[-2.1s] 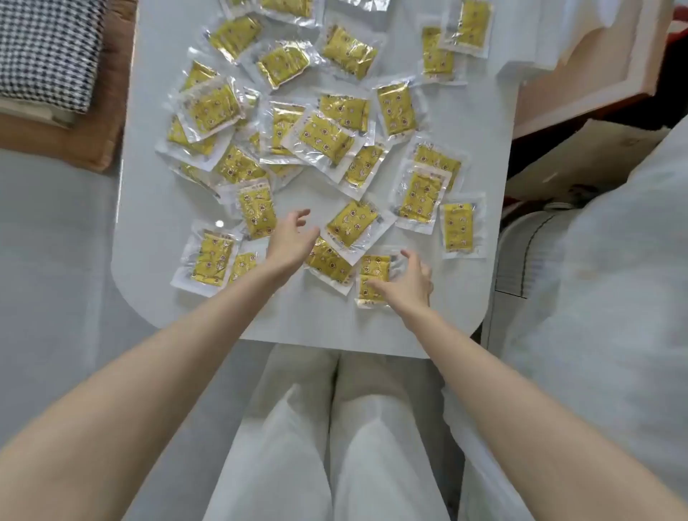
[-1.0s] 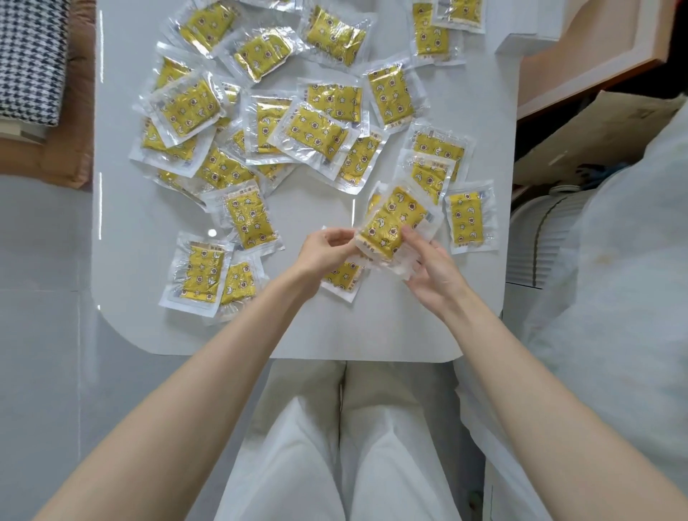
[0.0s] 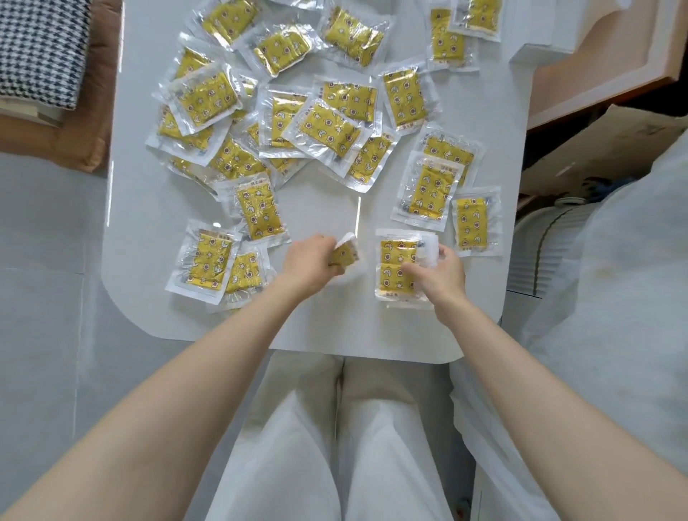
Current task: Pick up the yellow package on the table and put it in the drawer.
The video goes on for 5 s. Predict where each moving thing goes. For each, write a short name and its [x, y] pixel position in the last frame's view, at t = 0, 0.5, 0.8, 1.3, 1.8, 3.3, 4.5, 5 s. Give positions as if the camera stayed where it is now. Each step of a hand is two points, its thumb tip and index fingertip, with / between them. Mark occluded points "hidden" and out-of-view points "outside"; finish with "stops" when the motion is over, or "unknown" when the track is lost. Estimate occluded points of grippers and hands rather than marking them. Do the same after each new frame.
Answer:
yellow packet in clear wrapper: [399, 271] [362, 232] [137, 266] outside outside outside outside [69, 33]
yellow packet in clear wrapper: [399, 265] [363, 232] [65, 281] outside outside outside outside [49, 10]
yellow packet in clear wrapper: [343, 255] [100, 325] hidden hidden hidden [119, 9] [71, 5] outside
white drawer with wood-grain bottom: hidden hidden hidden hidden hidden [172, 20] [125, 5] [119, 0]
left hand: [343, 263]/[332, 252] [245, 247]/[235, 232] outside outside unknown
right hand: [401, 263]/[426, 245] [377, 234]/[378, 220] [156, 262]/[162, 237] outside outside outside outside [68, 27]/[82, 30]

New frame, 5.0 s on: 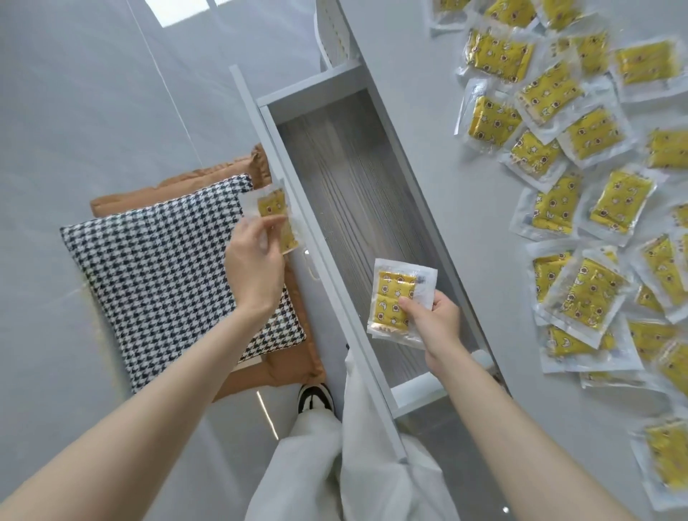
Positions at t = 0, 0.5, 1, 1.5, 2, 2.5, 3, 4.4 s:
yellow packet in clear wrapper: [393, 303] [415, 329] [415, 329] hidden hidden hidden hidden hidden
yellow packet in clear wrapper: [393, 300] [411, 327] [407, 327] [412, 327] [410, 345] [407, 342] [424, 336] [439, 333]
yellow packet in clear wrapper: [275, 219] [396, 258] [397, 288] [389, 295] stops
left hand: [275, 225]/[280, 213] [386, 255]/[402, 255] [394, 307]/[401, 290] [399, 338]/[402, 311] [397, 357]/[405, 323] [401, 359]/[399, 326] [405, 373]/[400, 339] [387, 317]/[365, 287]
right hand: [401, 301]/[403, 293] [406, 327]/[417, 335] [418, 355]/[429, 361] [438, 346]/[435, 297] [436, 360]/[441, 334] [442, 354]/[410, 318] [451, 365]/[433, 321] [430, 338]/[421, 297]

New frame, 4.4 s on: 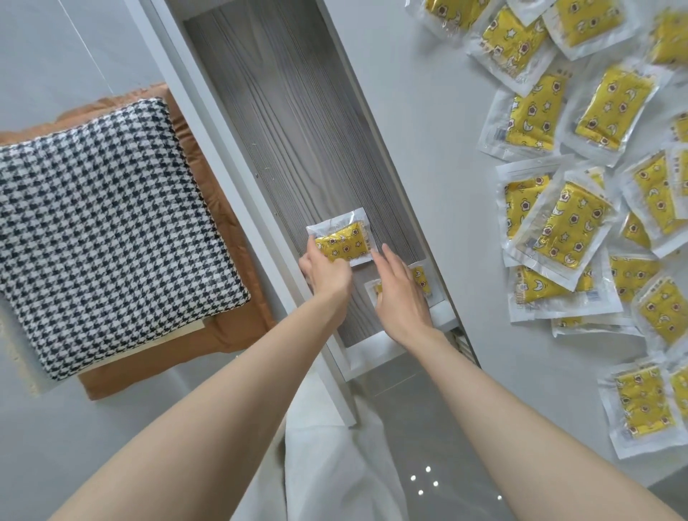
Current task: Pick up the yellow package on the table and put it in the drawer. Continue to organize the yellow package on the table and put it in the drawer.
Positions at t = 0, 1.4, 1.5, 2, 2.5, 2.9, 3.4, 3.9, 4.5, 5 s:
yellow packet in clear wrapper: [402, 286] [392, 291] [410, 301] stops
yellow packet in clear wrapper: [342, 242] [383, 259] stops
yellow packet in clear wrapper: [642, 400] [642, 400] [642, 400] [642, 400] [642, 400] [642, 400] [647, 416] outside outside [644, 417]
yellow packet in clear wrapper: [681, 389] [681, 389] [681, 389] [681, 389] [681, 389] [681, 389] [681, 389] outside outside [661, 389]
left hand: [335, 268]/[310, 234] [342, 285]/[350, 244] [347, 312]/[362, 261] outside outside [638, 429]/[606, 388] [641, 413]/[619, 396] outside/[686, 374] outside/[682, 404] [662, 437]/[623, 391]
right hand: [387, 290]/[376, 243] [406, 324]/[401, 277] [438, 364]/[428, 304] outside outside outside/[686, 402] [678, 429]/[670, 427] outside outside [655, 402]/[670, 405]

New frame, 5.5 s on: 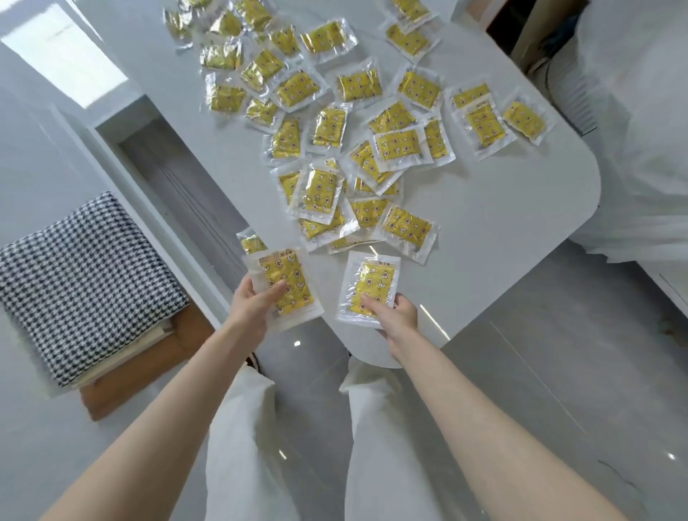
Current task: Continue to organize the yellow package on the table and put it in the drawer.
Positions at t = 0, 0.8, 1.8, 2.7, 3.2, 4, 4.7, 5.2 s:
yellow packet in clear wrapper: [286, 281] [164, 249] [238, 216] [216, 213] hidden hidden hidden hidden
yellow packet in clear wrapper: [372, 287] [222, 272] [255, 240] [230, 239] [230, 239] [230, 239] hidden hidden
left hand: [286, 286]/[279, 273] [161, 248]/[159, 239] [220, 218]/[218, 194] [202, 228]/[209, 215] [122, 246]/[148, 226] [599, 398]/[567, 321] [668, 164]/[640, 147] [641, 62]/[601, 62]
right hand: [358, 297]/[368, 296] [212, 283]/[222, 280] [242, 260]/[253, 262] [230, 253]/[232, 244] [209, 305]/[223, 286] outside outside outside

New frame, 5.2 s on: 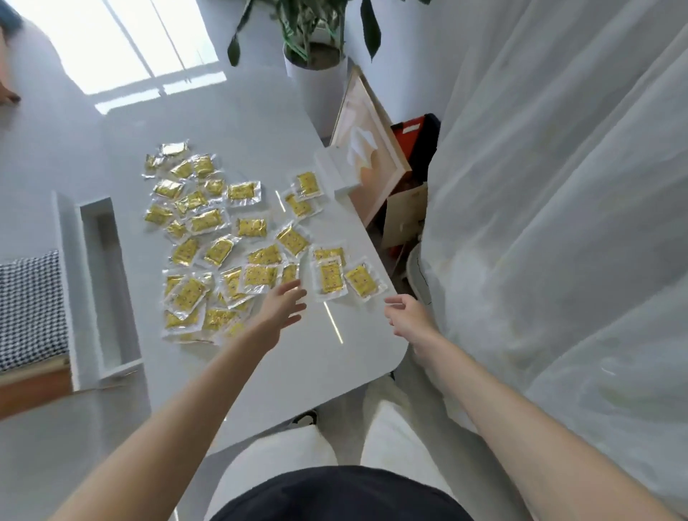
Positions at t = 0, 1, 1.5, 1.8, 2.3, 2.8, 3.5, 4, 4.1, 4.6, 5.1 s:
yellow packet in clear wrapper: [330, 276] [331, 275] [332, 287] [332, 294] [337, 300] [325, 301] [288, 315] [224, 398] [198, 424] outside outside
yellow packet in clear wrapper: [362, 280] [360, 280] [363, 281] [356, 296] [339, 300] [326, 300] [289, 315] [227, 394] [202, 419] outside outside
yellow packet in clear wrapper: [329, 256] [329, 256] [329, 256] [329, 256] [329, 256] [323, 259] [327, 278] [303, 319] [284, 339] [123, 456] outside
left hand: [300, 292]/[300, 281] [330, 276]/[303, 278] [332, 290]/[327, 289] [322, 293]/[322, 295] [340, 300]/[328, 295] [325, 300]/[316, 300] [289, 315]/[283, 317] [229, 399]/[222, 402] [202, 427]/[196, 428] outside outside
right hand: [389, 308]/[385, 298] [359, 286]/[373, 264] [364, 286]/[369, 279] [358, 298]/[344, 272] [333, 291]/[335, 274] [327, 258]/[319, 242] [321, 277]/[323, 274] [296, 317]/[295, 313] [276, 337]/[277, 334] [108, 467]/[117, 452] outside

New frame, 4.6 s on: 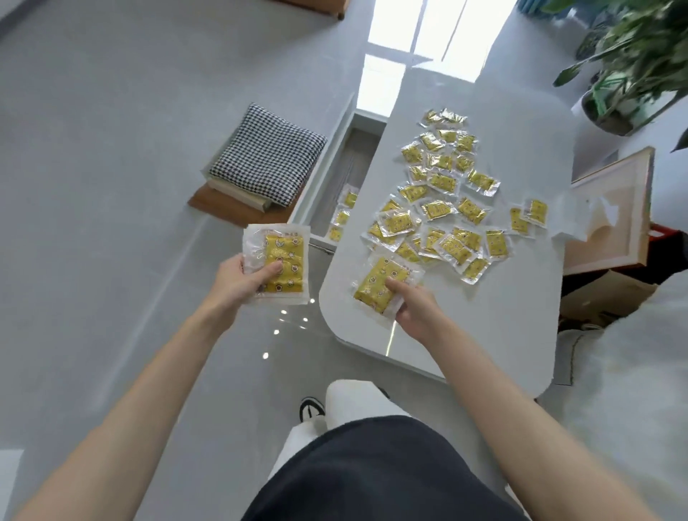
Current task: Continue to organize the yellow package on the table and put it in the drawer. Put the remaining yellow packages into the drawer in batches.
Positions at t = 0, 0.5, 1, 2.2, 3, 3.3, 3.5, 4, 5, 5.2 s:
yellow packet in clear wrapper: [282, 263] [222, 170] [218, 91] [333, 158] [343, 169] [357, 173] [364, 178] [362, 178] [309, 105] [288, 77]
yellow packet in clear wrapper: [284, 263] [223, 171] [220, 92] [334, 159] [343, 170] [357, 173] [364, 178] [362, 178] [309, 105] [288, 77]
yellow packet in clear wrapper: [382, 285] [296, 204] [282, 160] [332, 221] [341, 237] stops
left hand: [283, 265]/[280, 260] [222, 169]/[221, 165] [218, 91]/[222, 91] [333, 158]/[334, 160] [343, 168]/[344, 167] [358, 172]/[364, 167] [365, 175]/[374, 169] [365, 172]/[375, 166] [298, 82]/[315, 85] [297, 99]/[317, 103]
right hand: [382, 283]/[380, 280] [290, 198]/[293, 198] [279, 154]/[272, 147] [327, 209]/[326, 213] [327, 213]/[327, 216] [342, 198]/[348, 198] [342, 200]/[354, 194] [342, 199]/[355, 194] [298, 144]/[310, 142] [296, 173]/[312, 171]

